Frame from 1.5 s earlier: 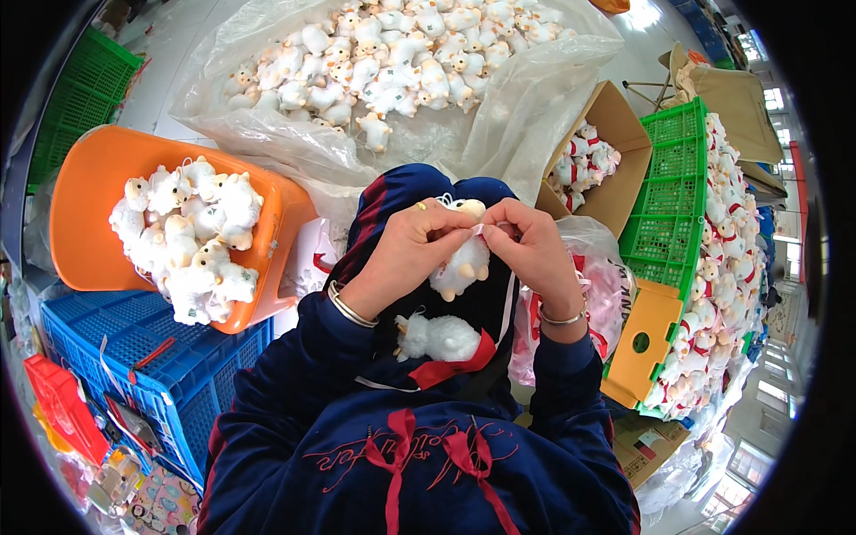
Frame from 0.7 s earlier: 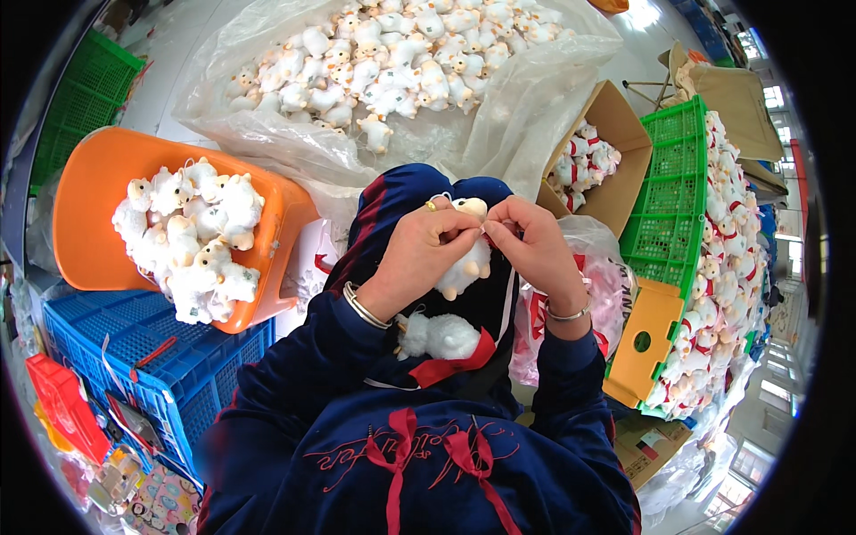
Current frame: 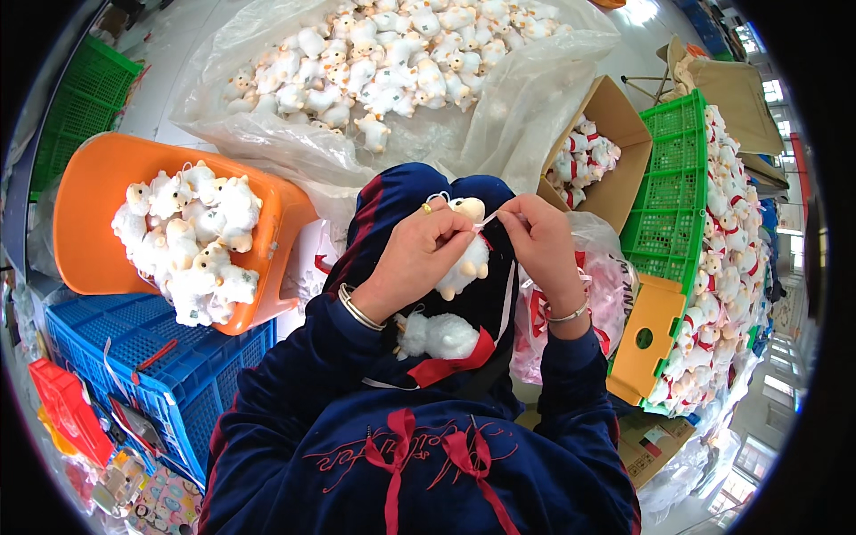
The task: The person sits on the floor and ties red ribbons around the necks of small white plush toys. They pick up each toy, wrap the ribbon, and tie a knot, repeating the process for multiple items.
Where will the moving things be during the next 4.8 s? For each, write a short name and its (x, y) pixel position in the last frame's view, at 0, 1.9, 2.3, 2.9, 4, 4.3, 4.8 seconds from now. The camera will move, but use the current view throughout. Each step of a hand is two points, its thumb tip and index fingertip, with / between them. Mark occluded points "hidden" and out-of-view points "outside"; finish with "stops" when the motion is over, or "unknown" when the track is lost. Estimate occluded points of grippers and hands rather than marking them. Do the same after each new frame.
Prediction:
right hand: (501, 218)/(506, 215) (484, 245)/(484, 243) (488, 235)/(486, 230) (478, 244)/(481, 249) (483, 231)/(472, 229) (477, 228)/(469, 222) (477, 227)/(468, 223)

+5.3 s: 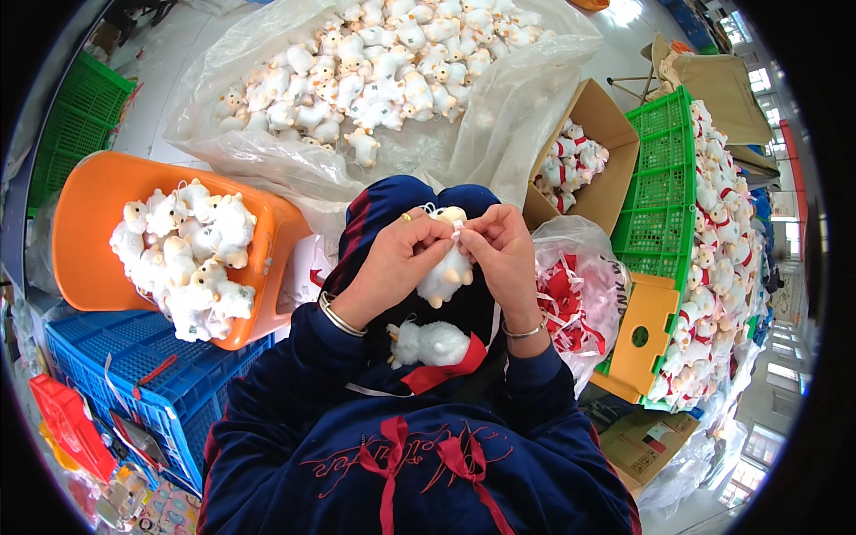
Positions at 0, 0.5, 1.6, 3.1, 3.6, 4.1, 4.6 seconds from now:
right hand: (464, 232)/(472, 223) (462, 244)/(457, 233) (464, 250)/(463, 244) (460, 245)/(463, 231) (478, 254)/(486, 246) (462, 249)/(463, 240) (462, 244)/(464, 239)

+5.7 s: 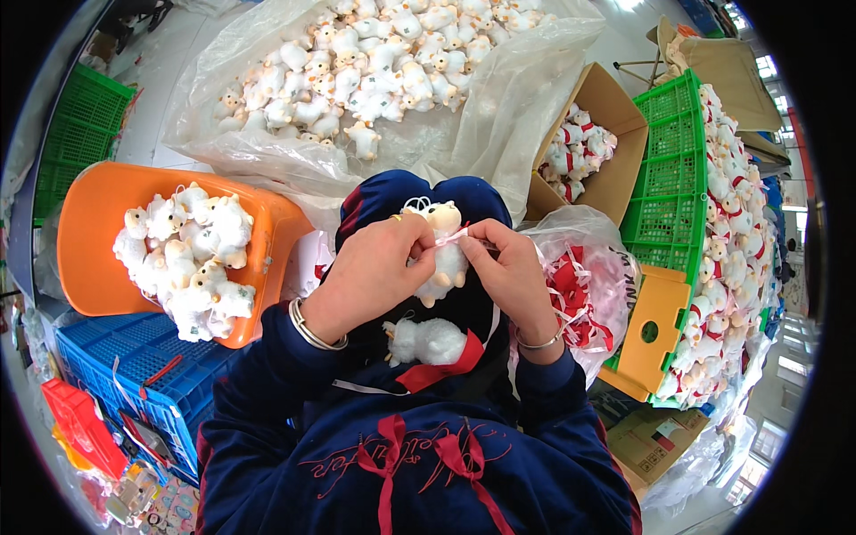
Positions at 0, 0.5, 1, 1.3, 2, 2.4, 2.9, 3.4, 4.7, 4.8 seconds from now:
white plush lamb: (441, 254) (437, 252) (436, 254) (436, 255) (437, 254) (436, 254) (438, 254) (432, 199) (428, 265) (427, 265)
red ribbon with pink ties: (448, 239) (441, 236) (437, 241) (439, 246) (441, 244) (446, 244) (443, 243) (463, 201) (432, 255) (431, 255)
left hand: (429, 255)/(421, 245) (411, 231)/(415, 224) (425, 242)/(422, 235) (424, 245)/(422, 258) (434, 253)/(423, 249) (434, 246)/(428, 245) (428, 235)/(423, 242) (381, 206)/(381, 202) (418, 257)/(408, 247) (419, 257)/(409, 248)
right hand: (462, 241)/(463, 241) (482, 240)/(485, 228) (457, 240)/(457, 243) (458, 240)/(460, 239) (456, 236)/(455, 241) (458, 245)/(453, 235) (457, 237)/(457, 244) (465, 231)/(460, 241) (446, 252)/(448, 252) (444, 253)/(448, 252)

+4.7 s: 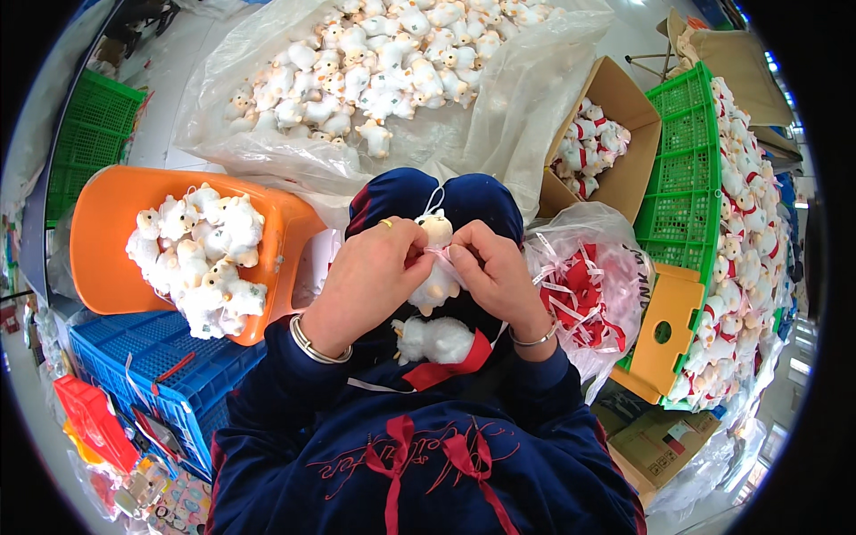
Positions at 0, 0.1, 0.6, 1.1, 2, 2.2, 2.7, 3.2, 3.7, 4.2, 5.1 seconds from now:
red ribbon with pink ties: (440, 254) (440, 254) (439, 251) (438, 248) (439, 251) (437, 254) (437, 257) (431, 256) (428, 264) stops
left hand: (426, 256)/(416, 246) (427, 256)/(417, 247) (423, 250)/(418, 246) (420, 250)/(414, 248) (422, 255)/(413, 251) (418, 255)/(410, 252) (420, 253)/(411, 255) (420, 258)/(408, 256) (418, 263)/(413, 271) (407, 248)/(397, 256) (414, 263)/(414, 270)
right hand: (454, 251)/(457, 251) (452, 251)/(457, 250) (438, 258)/(452, 249) (434, 254)/(452, 250) (432, 259)/(452, 251) (433, 260)/(452, 254) (439, 263)/(450, 258) (439, 260)/(447, 261) (439, 268)/(449, 268) (418, 268)/(441, 259) (442, 264)/(448, 267)

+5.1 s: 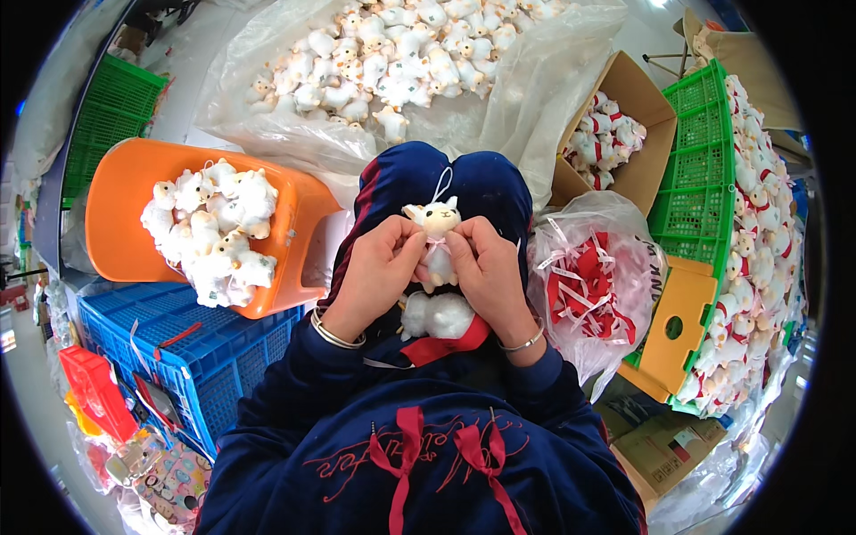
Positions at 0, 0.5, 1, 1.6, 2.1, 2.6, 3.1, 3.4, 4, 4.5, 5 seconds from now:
red ribbon with pink ties: (436, 242) (443, 248) (444, 249) (451, 249) (453, 250) (458, 247) (461, 246) (458, 249) (455, 249) (456, 250) (449, 246)
left hand: (422, 236)/(422, 243) (434, 250)/(427, 253) (440, 253)/(431, 254) (435, 250)/(430, 251) (429, 246)/(427, 253) (451, 244)/(430, 251) (443, 243)/(429, 253) (443, 246)/(429, 256) (450, 255)/(427, 256) (456, 255)/(430, 258) (449, 252)/(432, 255)
right hand: (450, 237)/(457, 242) (453, 241)/(454, 252) (456, 242)/(455, 254) (470, 239)/(463, 253) (498, 238)/(493, 247) (462, 261)/(466, 255) (501, 256)/(500, 246) (469, 253)/(468, 250) (463, 272)/(470, 262) (466, 265)/(470, 250) (462, 243)/(466, 242)

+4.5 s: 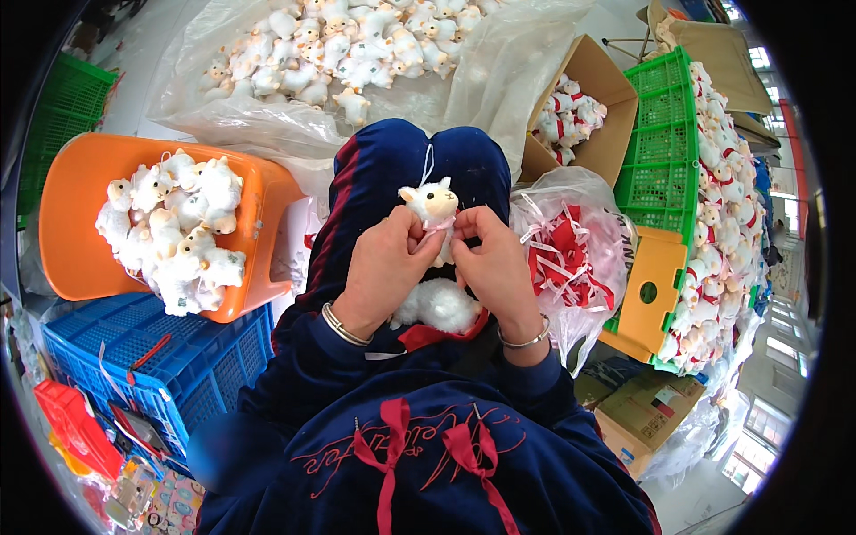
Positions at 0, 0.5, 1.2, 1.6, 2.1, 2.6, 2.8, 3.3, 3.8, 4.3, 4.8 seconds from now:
white plush lamb: (435, 223) (431, 221) (432, 225) (434, 226) (443, 219) (598, 116) stops
red ribbon with pink ties: (441, 229) (435, 225) (437, 231) (436, 223) (436, 223) (607, 125) (607, 125) hidden hidden hidden hidden
white plush lamb: (436, 305) (436, 305) (436, 305) (436, 305) (436, 305) (436, 305) (436, 305) (437, 303) (420, 293) (426, 298) (431, 311)
red ribbon with pink ties: (443, 336) (443, 336) (443, 336) (443, 336) (443, 336) (443, 336) (443, 336) (464, 329) (459, 292) (515, 206) (421, 205)
left hand: (441, 234)/(415, 238) (436, 231)/(417, 235) (423, 231)/(414, 236) (400, 226)/(399, 230) (409, 242)/(418, 224) (411, 231)/(419, 216) (404, 225)/(412, 215) (420, 322)/(433, 280) (427, 290)/(402, 264) (417, 345)/(419, 264) (427, 359)/(414, 307)
right hand: (451, 244)/(453, 228) (447, 221)/(450, 220) (452, 219)/(450, 226) (487, 217)/(478, 225) (435, 254)/(459, 205) (615, 215)/(617, 209) (570, 243)/(575, 235) (480, 333)/(476, 303) (458, 295)/(456, 264) (532, 206)/(516, 194) (447, 248)/(441, 228)

